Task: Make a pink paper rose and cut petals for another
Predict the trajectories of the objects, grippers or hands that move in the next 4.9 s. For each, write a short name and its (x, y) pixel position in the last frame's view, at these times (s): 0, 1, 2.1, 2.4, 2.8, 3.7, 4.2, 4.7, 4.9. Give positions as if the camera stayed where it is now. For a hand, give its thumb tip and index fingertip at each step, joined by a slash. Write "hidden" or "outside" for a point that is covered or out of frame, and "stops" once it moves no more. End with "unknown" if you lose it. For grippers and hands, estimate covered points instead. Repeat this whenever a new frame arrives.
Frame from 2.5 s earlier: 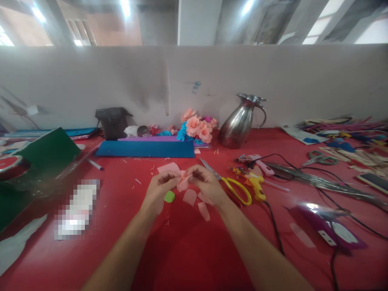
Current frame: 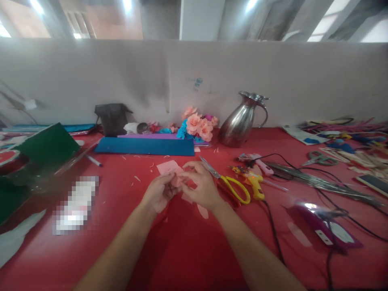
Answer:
stack of pink paper petals: (178, 178) (178, 173) (183, 171) (181, 172) (180, 175) (174, 174) stops
single pink paper petal: hidden hidden hidden hidden hidden (185, 174) (184, 175) (198, 183) (198, 183)
left hand: (175, 173)/(177, 172) (180, 183)/(180, 173) (183, 178)/(185, 171) (183, 176)/(184, 171) (176, 174)/(176, 178) (173, 171)/(171, 174) (173, 171)/(171, 173) (172, 173)/(171, 174) (171, 172)/(167, 176)
right hand: (184, 182)/(177, 177) (183, 178)/(180, 180) (185, 172)/(183, 172) (185, 174)/(183, 173) (189, 175)/(188, 176) (193, 172)/(192, 173) (190, 173)/(189, 173) (230, 194)/(226, 184) (229, 191)/(227, 176)

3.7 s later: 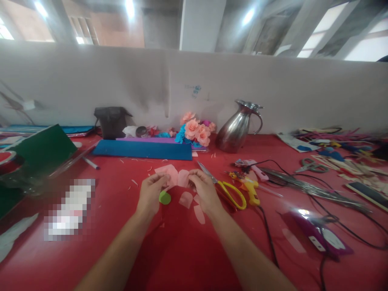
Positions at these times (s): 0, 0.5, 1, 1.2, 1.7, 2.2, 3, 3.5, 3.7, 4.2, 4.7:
yellow-handled scissors: (222, 186) (222, 186) (221, 187) (222, 184) (185, 238) (182, 230) (179, 221) stops
single pink paper petal: (183, 178) (182, 179) (195, 187) stops
left hand: (171, 175)/(169, 178) (171, 175)/(169, 177) (170, 177)/(169, 178) (169, 176)/(165, 180) (162, 171)/(159, 174) (163, 171)/(160, 171) stops
right hand: (191, 177)/(190, 177) (188, 178)/(187, 178) (226, 199)/(223, 189) (226, 196)/(224, 181) (190, 264)/(181, 246) unknown

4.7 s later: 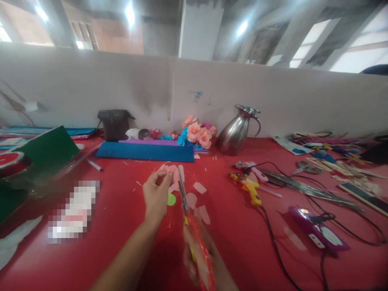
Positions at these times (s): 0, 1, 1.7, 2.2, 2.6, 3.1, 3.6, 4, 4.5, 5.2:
yellow-handled scissors: (188, 220) (222, 199) (235, 192) stops
stack of pink paper petals: (173, 175) (173, 178) (176, 178) (180, 179) (181, 178) (182, 177) (178, 175) (176, 176) (181, 182) (177, 179)
left hand: (172, 171)/(169, 173) (165, 171)/(164, 176) (175, 177)/(173, 181) (174, 180)/(174, 179) (176, 179)/(175, 180) (179, 181)/(176, 172) (177, 179)/(172, 170) (176, 180)/(171, 172) (182, 182)/(182, 180) (178, 180)/(174, 174)
right hand: (191, 234)/(179, 218) (218, 205)/(216, 196) (182, 178)/(182, 182) (185, 181)/(185, 183) (185, 180)/(185, 182) (190, 174)/(186, 172) (189, 179)/(180, 175) (193, 177)/(189, 178) (190, 179)/(182, 181) (201, 176)/(194, 172)

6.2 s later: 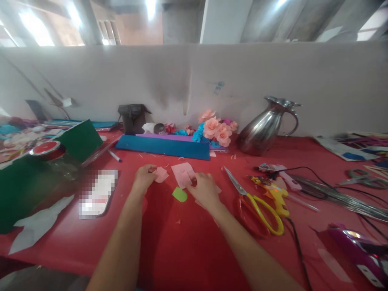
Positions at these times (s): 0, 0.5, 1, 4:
folded pink paper square: (185, 179) (195, 173) (193, 173) (147, 154)
left hand: (156, 177)/(157, 168) (155, 166)/(155, 163) (193, 179)/(190, 181) (149, 156)/(144, 164)
right hand: (189, 180)/(192, 182) (200, 174)/(200, 172) (200, 175)/(199, 172) (220, 241)/(214, 229)

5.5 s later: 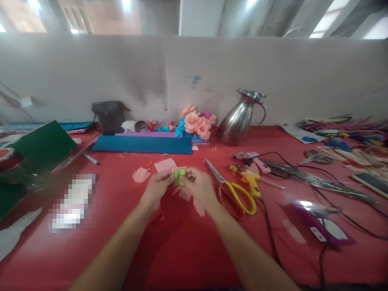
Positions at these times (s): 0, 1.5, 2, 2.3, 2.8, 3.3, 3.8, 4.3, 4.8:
yellow-handled scissors: (229, 186) (229, 186) (229, 186) (226, 186) (224, 186) (201, 194) (169, 206) (172, 206) (175, 207)
green petal template: (179, 176) (177, 173) (175, 175) (173, 171) (165, 167) stops
folded pink paper square: (179, 172) (180, 173) (176, 178) (175, 172) (168, 168) (164, 165) stops
left hand: (178, 174)/(179, 177) (177, 175)/(177, 172) (178, 176)/(179, 176) (176, 173)/(176, 173) (168, 168)/(166, 169) (164, 166)/(160, 170) (166, 166)/(161, 172) (167, 167)/(162, 171) (166, 166)/(165, 168)
right hand: (182, 176)/(182, 177) (180, 178)/(180, 174) (182, 177)/(182, 173) (228, 191)/(224, 183) (223, 196)/(227, 176) unknown

